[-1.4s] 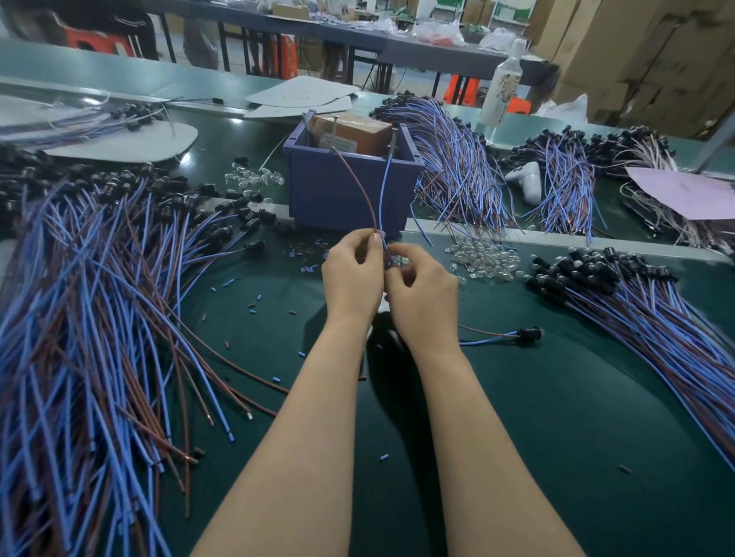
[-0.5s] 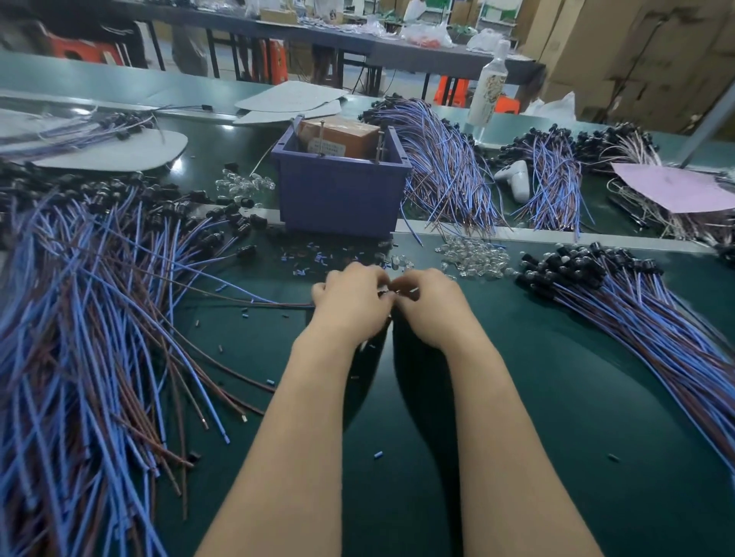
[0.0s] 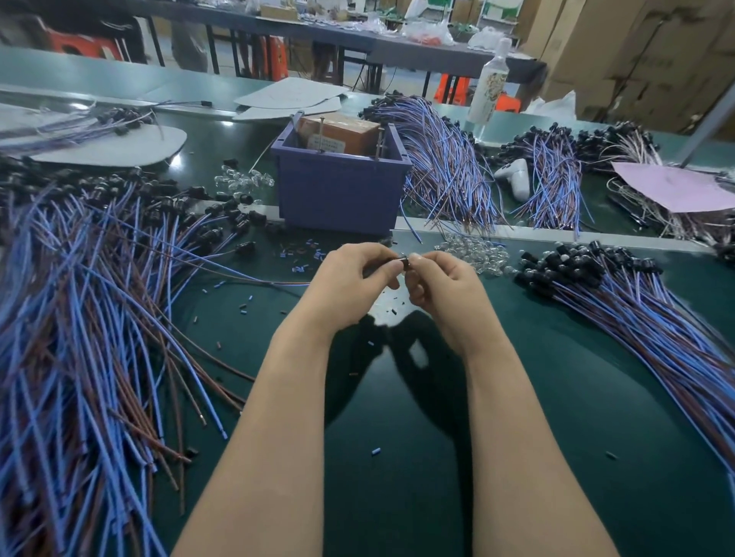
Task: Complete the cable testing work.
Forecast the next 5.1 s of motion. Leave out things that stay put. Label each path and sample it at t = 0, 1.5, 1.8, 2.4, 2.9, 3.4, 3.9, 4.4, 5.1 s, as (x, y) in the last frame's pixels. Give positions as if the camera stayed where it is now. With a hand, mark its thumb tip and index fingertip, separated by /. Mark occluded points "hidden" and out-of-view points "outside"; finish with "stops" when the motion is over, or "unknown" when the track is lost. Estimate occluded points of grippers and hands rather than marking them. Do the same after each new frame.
blue and brown cable with black lamp socket: (281, 285) (276, 287) (275, 280) (279, 252) (285, 256) (284, 300) (285, 304) (287, 311) (359, 249)
left hand: (398, 263)/(405, 268) (397, 254)/(404, 255) (392, 258)/(393, 249) (383, 268)/(392, 257) (389, 268)/(398, 256) (407, 263)/(405, 257) (412, 263)/(410, 263) (404, 263)/(403, 262) (410, 220)/(428, 261)
right hand: (408, 259)/(406, 270) (472, 252)/(469, 252) (461, 266)/(458, 259) (405, 253)/(400, 244) (405, 256)/(400, 254) (417, 252)/(414, 252) (423, 248)/(415, 251) (409, 254)/(405, 256) (496, 246)/(494, 244)

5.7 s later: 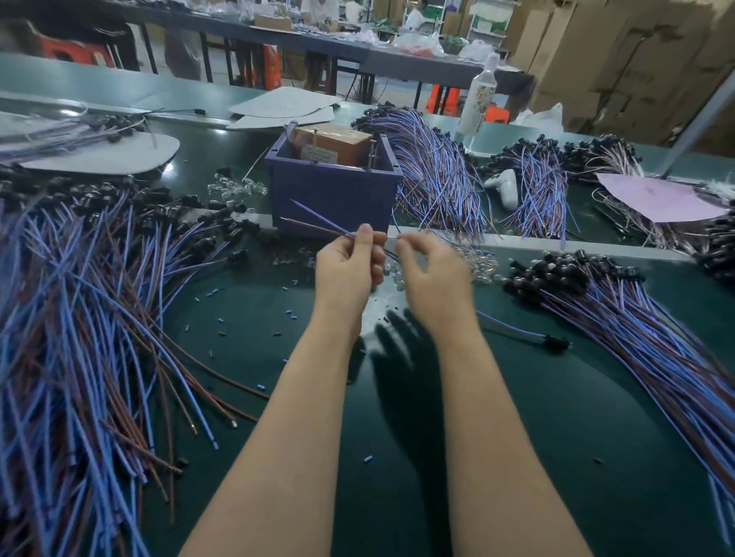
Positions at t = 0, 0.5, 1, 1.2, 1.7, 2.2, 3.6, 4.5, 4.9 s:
blue and brown cable with black lamp socket: (390, 255) (457, 321) (456, 328) (452, 332) (450, 336) (450, 336) (661, 344) hidden hidden
small clear bulb: hidden (542, 333) (518, 326) (509, 324) (513, 326) (511, 327) hidden hidden hidden
left hand: (365, 228)/(385, 241) (366, 248)/(370, 251) (347, 251)/(352, 252) (341, 249)/(344, 248) (351, 254)/(356, 252) (352, 254)/(358, 252) (636, 322)/(603, 300) (179, 210)/(179, 197) (270, 178)/(286, 198)
right hand: (403, 240)/(395, 238) (377, 265)/(371, 266) (404, 260)/(400, 253) (391, 266)/(389, 244) (384, 275)/(380, 258) (382, 275)/(379, 258) (681, 355)/(668, 344) (214, 274)/(222, 251) (291, 236)/(289, 243)

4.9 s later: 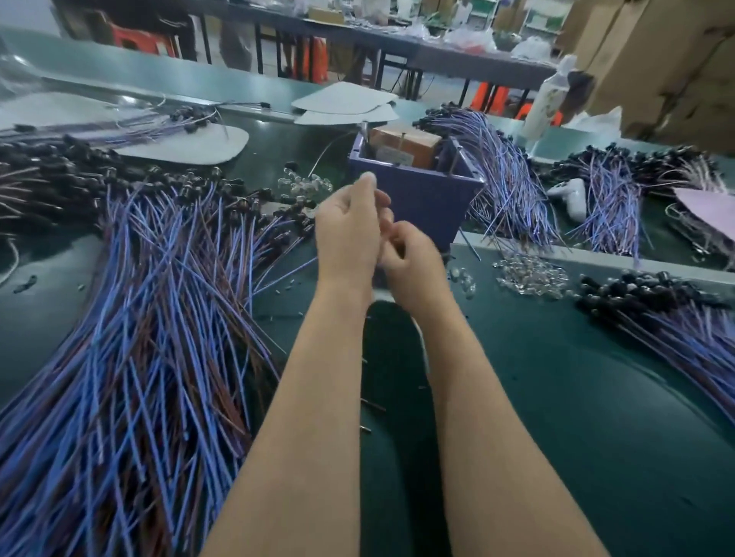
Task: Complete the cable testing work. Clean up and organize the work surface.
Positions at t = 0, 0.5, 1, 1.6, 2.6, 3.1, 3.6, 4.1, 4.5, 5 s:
blue and brown cable with black lamp socket: (301, 269) (460, 259) (447, 278) (552, 348) (563, 358) (535, 350) (543, 353) (527, 356) stops
left hand: (368, 182)/(385, 203) (422, 235)/(443, 235) (419, 244)/(440, 247) (394, 241)/(428, 249) (431, 244)/(409, 220) (416, 246)/(427, 252) (430, 261)/(445, 268) (418, 251)/(412, 227) (421, 250)/(416, 217) (420, 248)/(406, 216)
right hand: (373, 238)/(370, 245) (550, 295)/(548, 311) (461, 271)/(453, 284) (452, 277)/(445, 289) (474, 272)/(460, 264) (456, 279)/(450, 283) (493, 278)/(489, 267) (463, 277)/(457, 260) stops

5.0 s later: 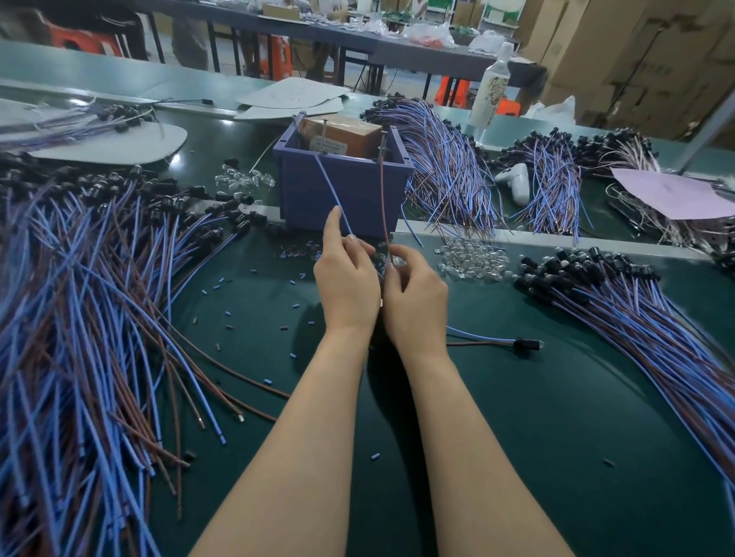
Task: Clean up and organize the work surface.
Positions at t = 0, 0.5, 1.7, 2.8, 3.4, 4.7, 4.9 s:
blue and brown cable with black lamp socket: (459, 338) (459, 337) (718, 353) hidden hidden hidden hidden
left hand: (349, 236)/(335, 203) (349, 229)/(340, 198) (700, 326)/(700, 317) (194, 191)/(192, 172) (172, 175)/(159, 155) (344, 230)/(365, 233) (351, 234)/(377, 236)
right hand: (391, 266)/(385, 246) (390, 264)/(383, 245) (723, 364)/(712, 350) (220, 267)/(225, 261) (245, 265)/(247, 280) (488, 229)/(483, 246) (385, 257)/(383, 262)

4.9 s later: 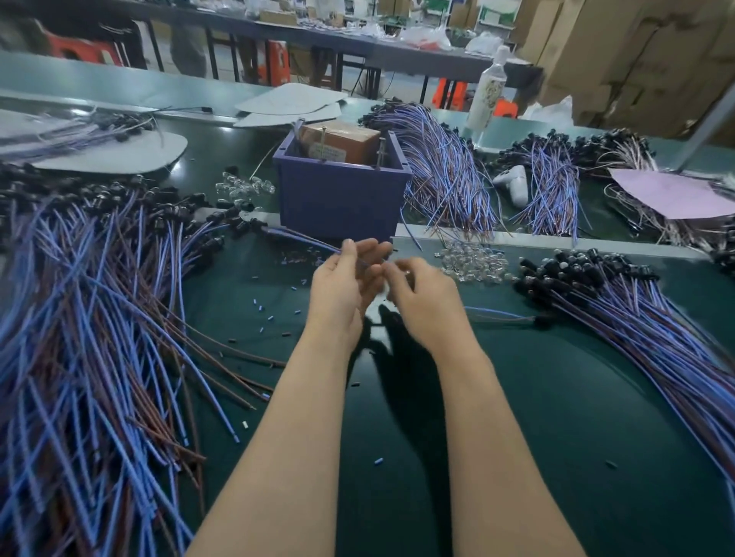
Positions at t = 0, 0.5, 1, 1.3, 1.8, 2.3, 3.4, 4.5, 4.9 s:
blue and brown cable with black lamp socket: (385, 263) (428, 277) (478, 339) (395, 287) (484, 344) (487, 353) (471, 349) (465, 355) (465, 356)
left hand: (351, 241)/(377, 243) (267, 245)/(287, 237) (379, 253)/(390, 255) (335, 239)/(349, 237) (344, 242)/(358, 245) (345, 250)/(334, 219) (378, 255)/(385, 259) (347, 236)/(359, 237) (350, 236)/(364, 236)
right hand: (384, 264)/(383, 268) (439, 269)/(427, 286) (387, 273)/(377, 286) (400, 292)/(395, 304) (383, 272)/(377, 282) (401, 262)/(390, 258) (394, 265)/(392, 270) (397, 274)/(393, 243) (400, 271)/(398, 241)

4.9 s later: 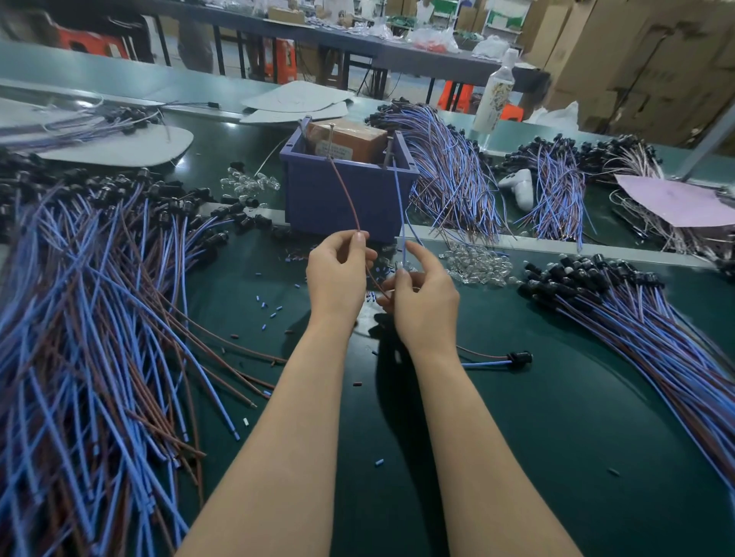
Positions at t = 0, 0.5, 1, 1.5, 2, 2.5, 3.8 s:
blue and brown cable with black lamp socket: (469, 358) (468, 359) (468, 359) (468, 359) (468, 360) (468, 360) (605, 188)
left hand: (356, 234)/(370, 234) (356, 233)/(370, 234) (357, 235)/(371, 235) (359, 235)/(371, 235) (360, 236)/(374, 237) (361, 235)/(373, 236) (607, 126)/(604, 154)
right hand: (405, 271)/(403, 240) (401, 271)/(398, 241) (403, 272)/(399, 244) (399, 273)/(394, 244) (404, 271)/(402, 241) (402, 271)/(400, 243) (565, 197)/(548, 233)

